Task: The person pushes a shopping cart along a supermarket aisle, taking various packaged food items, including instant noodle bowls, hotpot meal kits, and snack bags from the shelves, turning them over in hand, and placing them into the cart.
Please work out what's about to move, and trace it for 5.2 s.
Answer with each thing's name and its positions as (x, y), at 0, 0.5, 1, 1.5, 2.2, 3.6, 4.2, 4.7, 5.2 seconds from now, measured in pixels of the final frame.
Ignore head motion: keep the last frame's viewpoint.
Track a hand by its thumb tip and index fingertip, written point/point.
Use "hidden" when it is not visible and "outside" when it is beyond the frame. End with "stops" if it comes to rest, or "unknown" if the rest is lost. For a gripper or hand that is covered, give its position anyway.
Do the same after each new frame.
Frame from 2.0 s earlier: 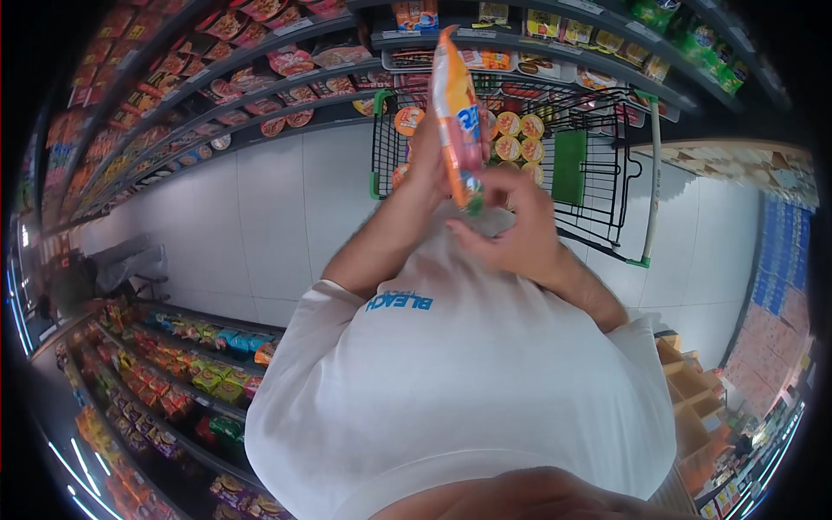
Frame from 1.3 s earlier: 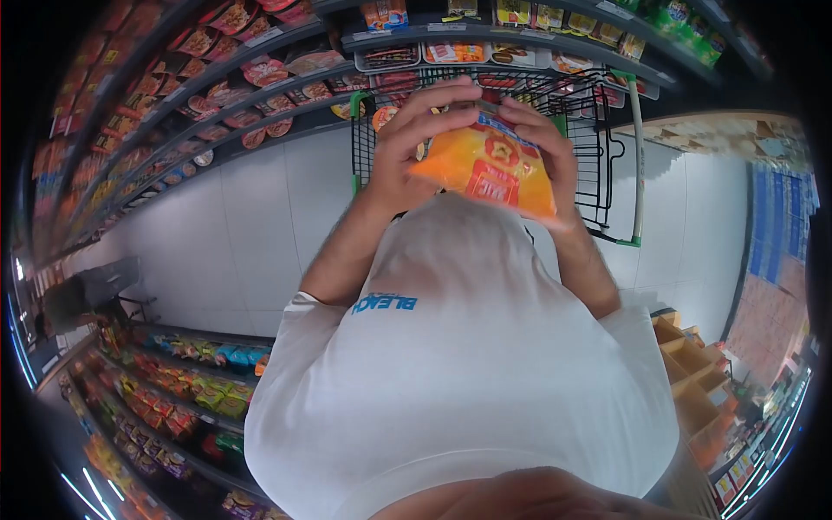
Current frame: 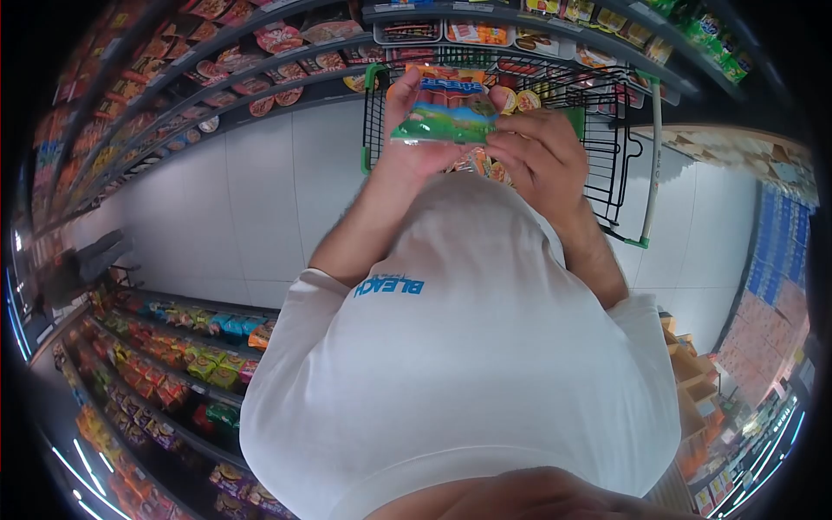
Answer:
orange sausage snack bag: (446, 107) (490, 118) (504, 150) (490, 121) stops
left hand: (419, 71)/(475, 66) (481, 122)/(485, 106) (449, 167)/(443, 157) (423, 176)/(419, 165) unknown
right hand: (492, 152)/(500, 136) (490, 149)/(497, 130) (497, 153)/(512, 153) (484, 132)/(497, 131) (483, 134)/(494, 132) (483, 127)/(488, 117) (481, 136)/(484, 127) (482, 136)/(485, 128) (621, 153)/(629, 147)

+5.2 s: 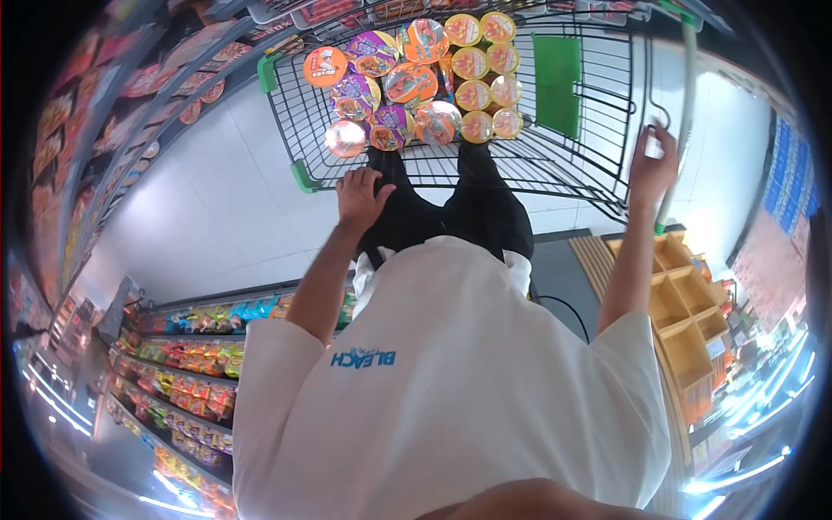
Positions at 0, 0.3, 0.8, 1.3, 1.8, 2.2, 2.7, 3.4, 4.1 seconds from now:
wire shopping cart with green trim: (468, 94) (478, 92) (466, 98) (475, 94) (487, 90) (507, 85) (496, 90) (442, 42) (186, 49)
left hand: (393, 187)/(379, 177) (392, 184)/(376, 174) (396, 196)/(378, 189) (404, 167)/(365, 174) (515, 165)/(500, 171) (507, 162)/(491, 172) (510, 172)/(501, 175) (469, 179)/(451, 179) (253, 198)/(244, 198)
right hand: (640, 128)/(653, 121) (682, 120)/(675, 121) (672, 87)/(675, 99) (662, 97)/(665, 107) (648, 110)/(656, 108) (674, 44)/(677, 23) (601, 14)/(596, 2) outside unknown

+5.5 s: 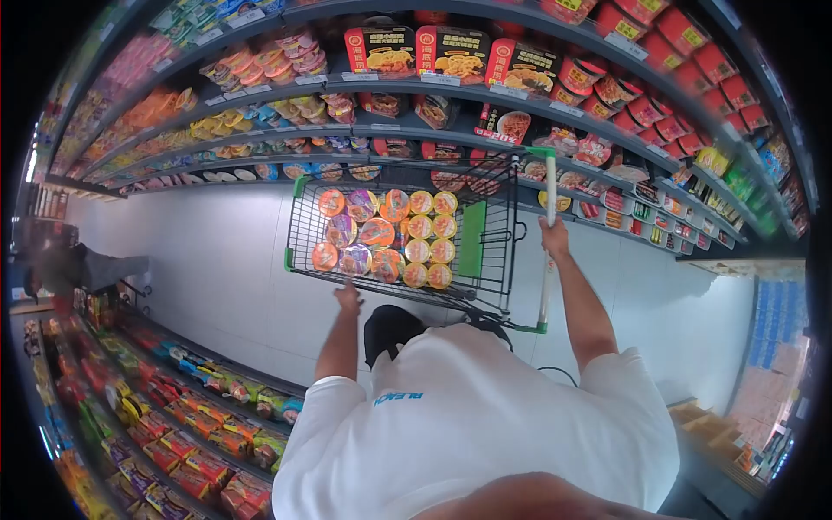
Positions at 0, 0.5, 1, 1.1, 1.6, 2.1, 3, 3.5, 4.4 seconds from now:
wire shopping cart with green trim: (416, 238) (421, 231) (440, 237) (444, 235) (428, 235) stops
red and black hotpot meal box: (452, 55) (452, 55) (471, 61) (472, 65) (473, 60) (461, 71) (419, 236) (417, 215) (379, 206)
left hand: (348, 277)/(339, 286) (325, 265)/(323, 266) (341, 262)/(337, 264) (342, 261)/(339, 263) (332, 259)/(327, 260) (310, 220)/(306, 204) (335, 219)/(352, 204) (324, 242)/(344, 224) (261, 229)/(313, 189)
right hand: (539, 216)/(548, 221) (529, 193)/(555, 177) (452, 50)/(464, 31) (447, 49)/(460, 32) (441, 53)/(437, 19) (398, 76)/(413, 34) (422, 218)/(415, 216) (460, 186)/(429, 174) (302, 273)/(335, 203)

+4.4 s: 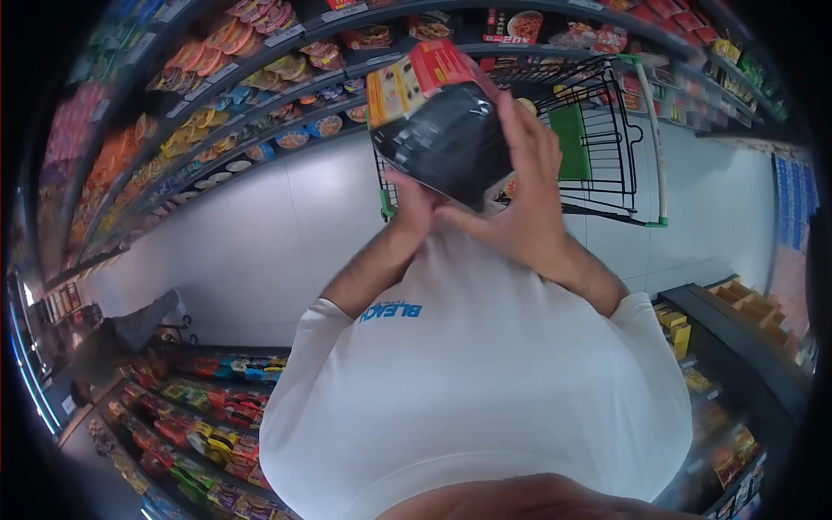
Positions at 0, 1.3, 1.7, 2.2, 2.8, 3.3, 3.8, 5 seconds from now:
red and black hotpot meal box: (439, 122) (458, 106) (464, 108) (457, 134) (471, 116) (425, 138) (444, 135) (512, 134)
left hand: (374, 165)/(409, 104) (382, 124)/(414, 101) (377, 117)/(401, 90) (357, 133)/(431, 94) (390, 128)/(439, 107) (408, 125)/(463, 109) (364, 110)/(415, 95) (472, 147)/(452, 127)
right hand: (460, 202)/(518, 98) (558, 124)/(543, 75) (551, 133)/(527, 95) (499, 181)/(522, 113) (525, 148)/(524, 92) (559, 68)/(506, 48) (511, 146)/(500, 110) (522, 156)/(513, 151)

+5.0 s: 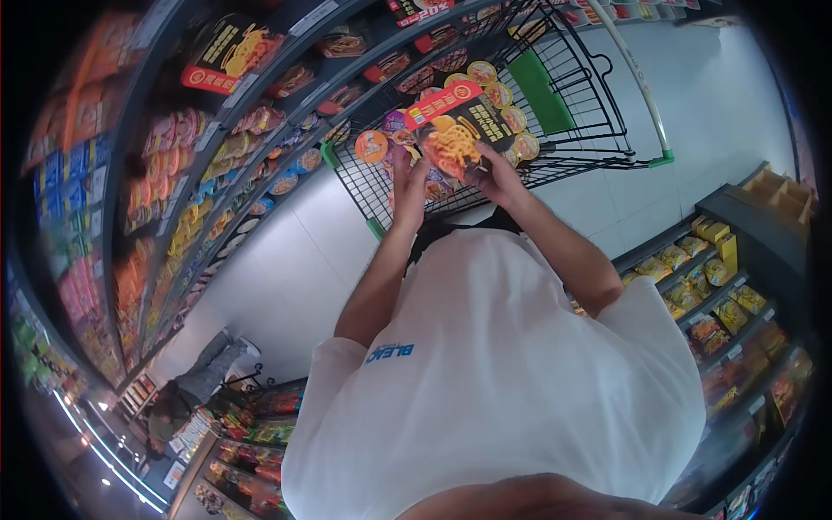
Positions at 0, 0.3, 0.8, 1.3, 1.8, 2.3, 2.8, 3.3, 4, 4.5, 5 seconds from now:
red and black hotpot meal box: (458, 127) (484, 99) (481, 82) stops
red and black spicy hotpot meal box: (231, 55) (231, 55) (231, 55) (231, 55) (231, 55) (231, 55) (224, 56) (211, 47) (339, 190) (349, 173) (342, 233)
left hand: (422, 161)/(399, 144) (420, 191)/(403, 184) (396, 228)/(389, 223) (408, 235)/(399, 229) (407, 223)/(401, 215) (361, 216)/(360, 201) (339, 259)/(337, 241) (327, 255)/(314, 240) (297, 230)/(316, 197) (301, 243)/(321, 201) (255, 290)/(272, 241)
right hand: (479, 144)/(470, 140) (494, 111)/(489, 110) (491, 91)/(490, 92) (493, 91)/(490, 96) (537, 121)/(528, 123) (430, 97)/(434, 78) (218, 47)/(198, 26) (210, 12)/(217, 0) (377, 207)/(367, 187) (373, 220)/(374, 160) (374, 291)/(324, 296)

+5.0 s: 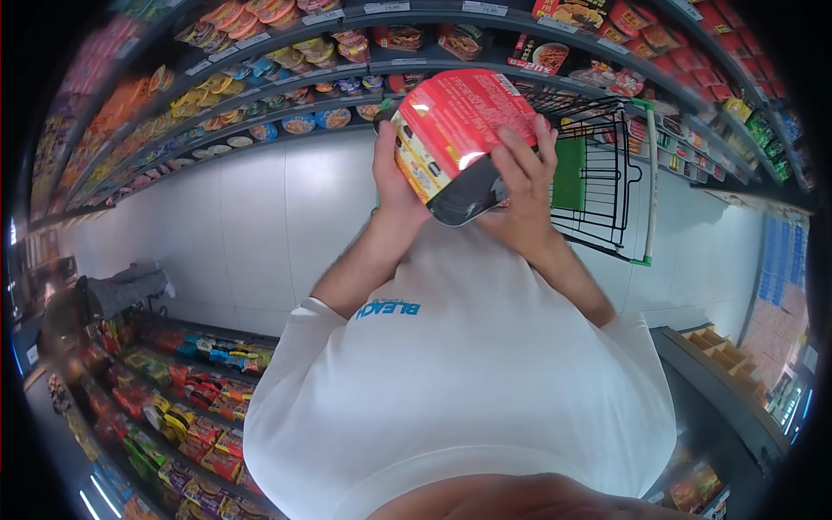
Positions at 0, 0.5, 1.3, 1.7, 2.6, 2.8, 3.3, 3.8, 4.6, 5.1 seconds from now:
red and black spicy hotpot meal box: (463, 140) (461, 129) (488, 110) (517, 119) (527, 169) (510, 139) (470, 170) (458, 149) (521, 191) (522, 209)
left hand: (365, 123)/(430, 98) (404, 110)/(440, 95) (398, 114)/(465, 94) (457, 144)/(524, 146) (451, 129)/(458, 92) (382, 113)/(442, 93) (377, 139)/(426, 77) (407, 113)/(430, 99) (517, 187)/(506, 175) (521, 207)/(516, 199)
right hand: (466, 195)/(501, 145) (509, 182)/(534, 105) (564, 152)/(558, 112) (587, 117)/(563, 106) (610, 154)/(563, 116) (604, 176)/(602, 115) (537, 212)/(536, 164) (478, 227)/(544, 142) (545, 229)/(544, 224) (545, 299)/(543, 299)

